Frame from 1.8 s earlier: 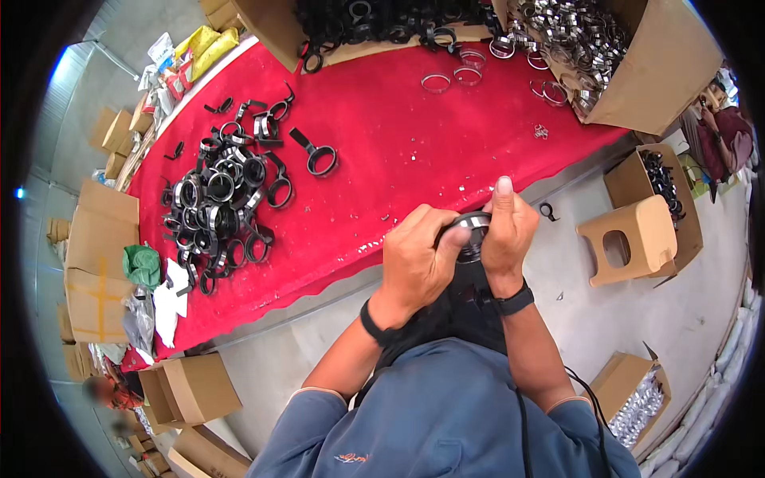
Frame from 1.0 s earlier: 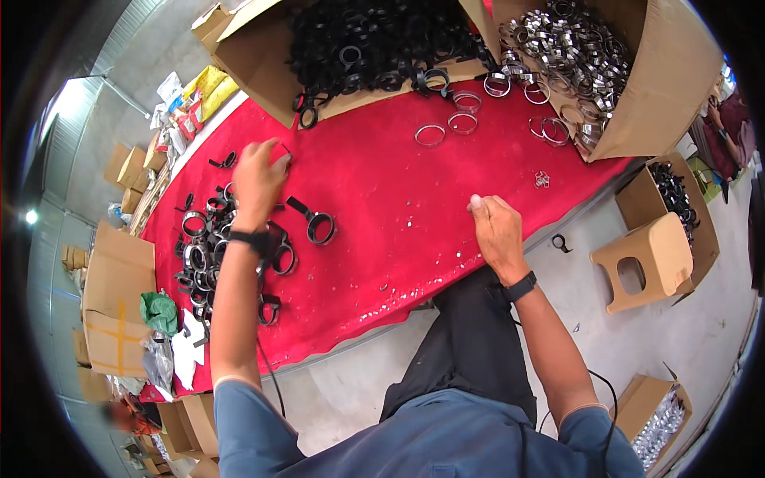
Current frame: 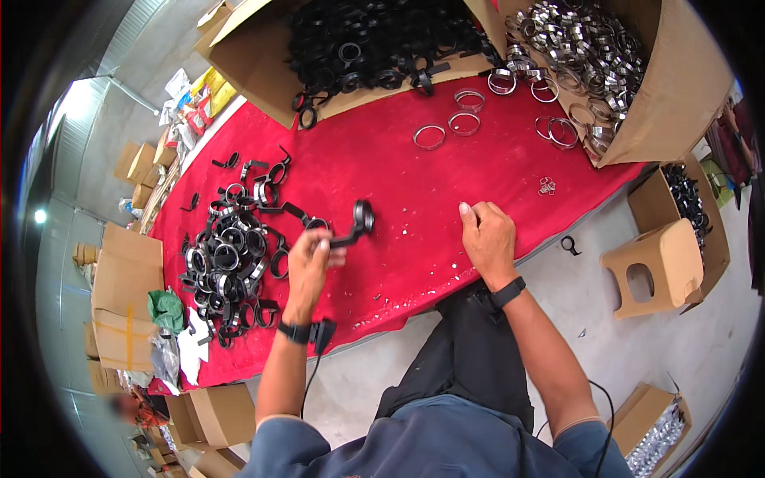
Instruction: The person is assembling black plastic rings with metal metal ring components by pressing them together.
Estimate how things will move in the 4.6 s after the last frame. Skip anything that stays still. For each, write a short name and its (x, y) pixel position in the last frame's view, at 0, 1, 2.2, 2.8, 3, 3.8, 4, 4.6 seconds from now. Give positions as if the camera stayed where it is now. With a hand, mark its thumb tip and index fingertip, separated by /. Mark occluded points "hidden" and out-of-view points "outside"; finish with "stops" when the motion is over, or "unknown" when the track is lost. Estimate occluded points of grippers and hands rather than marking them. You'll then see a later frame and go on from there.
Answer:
black plastic ring with handle: (362, 217) (364, 255) (370, 339) (400, 349) (411, 359) (429, 361) (439, 351) (453, 351)
silver metal ring: (429, 137) (448, 187) (455, 331) (464, 349) (461, 345) (449, 351) (459, 341) (463, 347)
left hand: (325, 241)/(330, 234) (374, 282)/(361, 245) (352, 366)/(374, 280) (409, 377)/(395, 295) (419, 386)/(406, 304) (423, 375)/(432, 336) (437, 371)/(444, 327) (453, 361)/(444, 341)
right hand: (464, 208)/(473, 220) (454, 177)/(463, 171) (493, 360)/(449, 274) (466, 390)/(468, 291) (455, 386)/(467, 298) (432, 387)/(450, 314) (437, 370)/(461, 306) (493, 306)/(486, 327)

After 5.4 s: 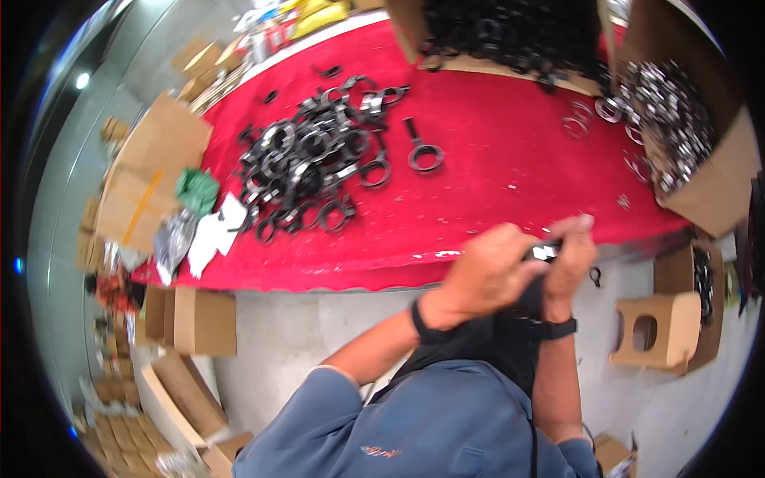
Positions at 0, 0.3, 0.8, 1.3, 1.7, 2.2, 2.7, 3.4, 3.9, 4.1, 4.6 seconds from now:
black plastic ring with handle: (543, 250) (329, 122) hidden hidden hidden hidden hidden hidden hidden hidden hidden
silver metal ring: (544, 253) (328, 125) hidden hidden hidden hidden hidden hidden hidden hidden hidden
silver metal ring: (575, 125) (575, 125) (575, 125) (583, 129) (578, 130) (586, 137) (569, 183) (566, 224) (566, 259) (572, 265) (586, 272)
black plastic ring with handle: hidden hidden hidden hidden hidden (512, 136) (476, 190) (483, 203) (513, 222) stops
black plastic ring with handle: hidden hidden hidden hidden (549, 97) (549, 152) stops
left hand: (540, 268)/(536, 245) (346, 128)/(335, 107) (440, 62)/(428, 45) (486, 37)/(467, 45) (522, 90)/(517, 80) (509, 138)/(498, 119) (484, 214)/(480, 167) (487, 223)/(473, 180) (512, 241)/(527, 216) (512, 250)/(526, 229) (512, 249)/(509, 206)
right hand: (584, 218)/(552, 237) (582, 216)/(574, 222) (573, 152)/(577, 138) (575, 161)/(579, 146) (574, 159)/(577, 147) (589, 141)/(587, 143) (568, 188)/(582, 170) (590, 233)/(560, 195) (595, 278)/(587, 225) (590, 285)/(587, 241) (602, 294)/(593, 233)

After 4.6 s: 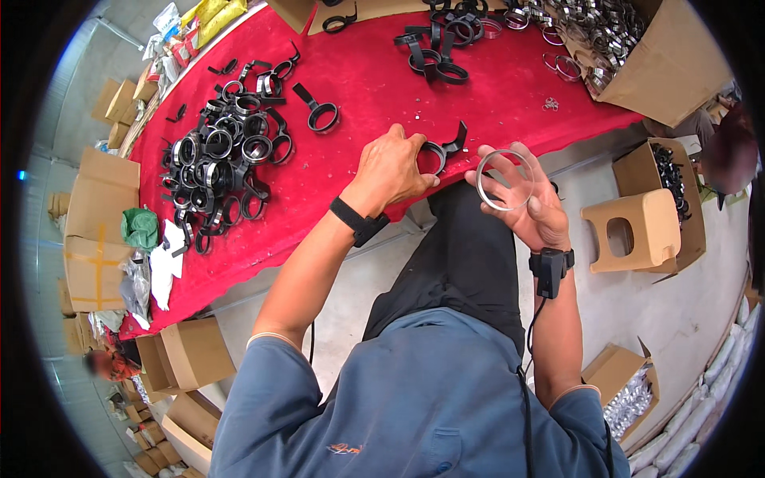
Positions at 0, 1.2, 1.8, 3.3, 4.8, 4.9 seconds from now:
silver metal ring: (504, 180) (506, 197) (528, 209) (467, 221) (483, 202) (486, 199)
black plastic ring with handle: (429, 158) (446, 206) (451, 212) (459, 217) (487, 194) (491, 190)
left hand: (432, 181)/(417, 137) (443, 241)/(441, 170) (449, 252)/(449, 181) (456, 254)/(465, 194) (473, 164)/(458, 193) (481, 169)/(462, 188)
right hand: (539, 202)/(510, 137) (547, 179)/(507, 151) (571, 191)/(508, 171) (485, 219)/(482, 193) (535, 145)/(501, 178) (537, 144)/(501, 172)

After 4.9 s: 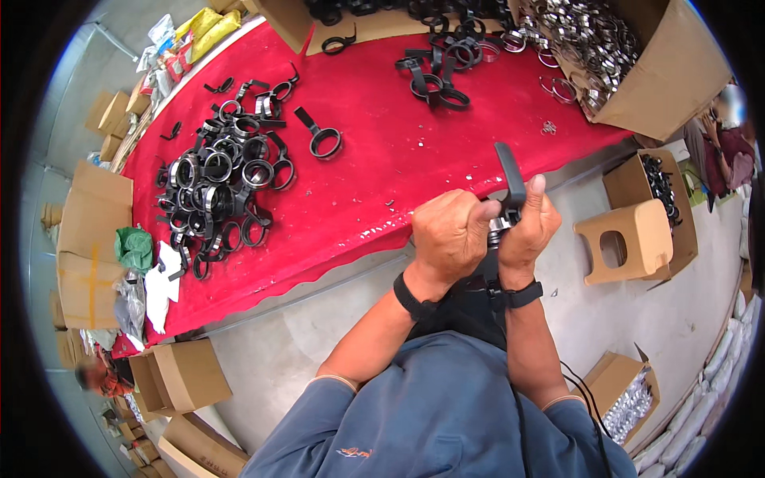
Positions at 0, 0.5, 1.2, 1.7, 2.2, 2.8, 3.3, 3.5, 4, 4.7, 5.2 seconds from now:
silver metal ring: (497, 229) (221, 156) hidden hidden hidden hidden hidden hidden hidden hidden hidden
black plastic ring with handle: (501, 220) (221, 153) hidden hidden hidden hidden hidden hidden hidden hidden hidden
black plastic ring with handle: (409, 63) (409, 63) (409, 63) (392, 59) (388, 147) (372, 141) (372, 141) (384, 140) (377, 141) (398, 158) (415, 168)
silver metal ring: (563, 91) (563, 91) (556, 86) (542, 61) (497, 157) (444, 160) (511, 187) (531, 206) (528, 211) (492, 213) (503, 209)
silver metal ring: hidden hidden hidden (539, 65) (495, 162) (437, 156) (441, 123) (424, 130) stops
left hand: (493, 200)/(474, 218) (227, 158)/(217, 145) (391, 69)/(374, 51) (391, 63)/(384, 60) (371, 167)/(382, 128) (444, 183)/(445, 162) (439, 153)/(445, 133) (386, 141)/(371, 106) (350, 142)/(336, 128) (405, 182)/(408, 131) (424, 189)/(430, 144)
right hand: (544, 175)/(509, 201) (514, 161)/(499, 170) (559, 91)/(549, 77) (552, 74)/(543, 46) (526, 165)/(490, 120) (460, 152)/(446, 137) (546, 200)/(514, 145) (549, 244)/(543, 169) (555, 238)/(534, 167) (523, 227)/(502, 177) (530, 216)/(510, 174)

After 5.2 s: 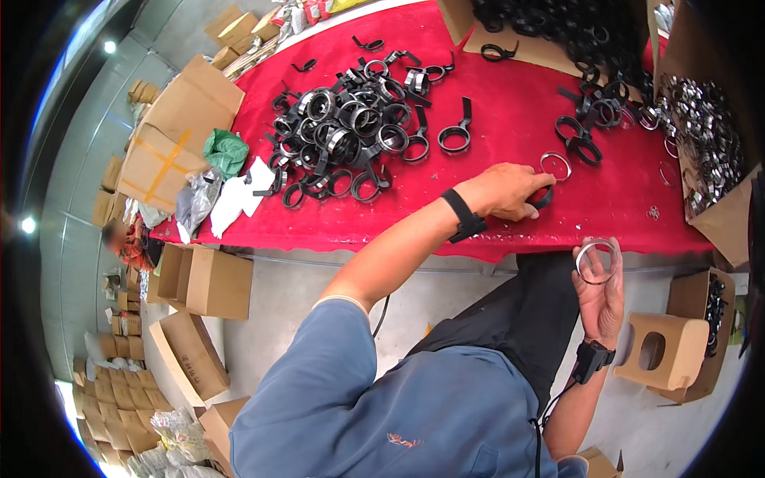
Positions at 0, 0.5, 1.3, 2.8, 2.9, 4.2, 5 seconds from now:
black plastic ring with handle: (539, 195) (578, 263) (575, 279) (594, 268) (590, 266) hidden hidden
silver metal ring: (596, 262) (608, 291) (586, 288) (584, 279) (582, 278) hidden hidden
black plastic ring with handle: (569, 129) (569, 129) (569, 129) (569, 129) (569, 129) (569, 129) (544, 112)
left hand: (534, 217)/(554, 179) (549, 313)/(585, 225) (550, 315)/(580, 251) (584, 271)/(565, 258) (585, 267)/(565, 257) (425, 104)/(415, 82) (533, 118)/(523, 109)
right hand: (614, 278)/(608, 234) (616, 329)/(632, 249) (564, 322)/(600, 278) (629, 261)/(597, 265) (627, 259)/(596, 264) (592, 165)/(604, 151) (544, 144)/(542, 143)

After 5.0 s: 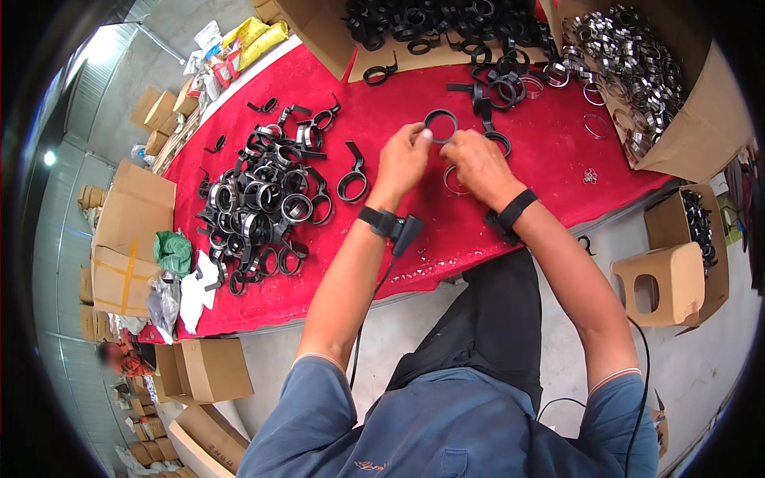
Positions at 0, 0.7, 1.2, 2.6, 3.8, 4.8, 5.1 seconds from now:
silver metal ring: (459, 179) (459, 179) (473, 173) (457, 287) (473, 309) (468, 313) (467, 313)
black plastic ring with handle: (440, 125) (415, 191) (383, 210) (379, 324) (402, 317) (447, 318) (444, 318)
left hand: (432, 135)/(422, 127) (434, 198)/(407, 189) (377, 195)/(384, 176) (337, 319)/(416, 278) (402, 341)/(411, 263) (444, 336)/(453, 292) (444, 337)/(450, 294)
right hand: (450, 158)/(449, 157) (412, 247)/(413, 243) (482, 187)/(460, 157) (485, 310)/(471, 239) (501, 333)/(486, 256) (466, 338)/(473, 275) (471, 338)/(470, 278)

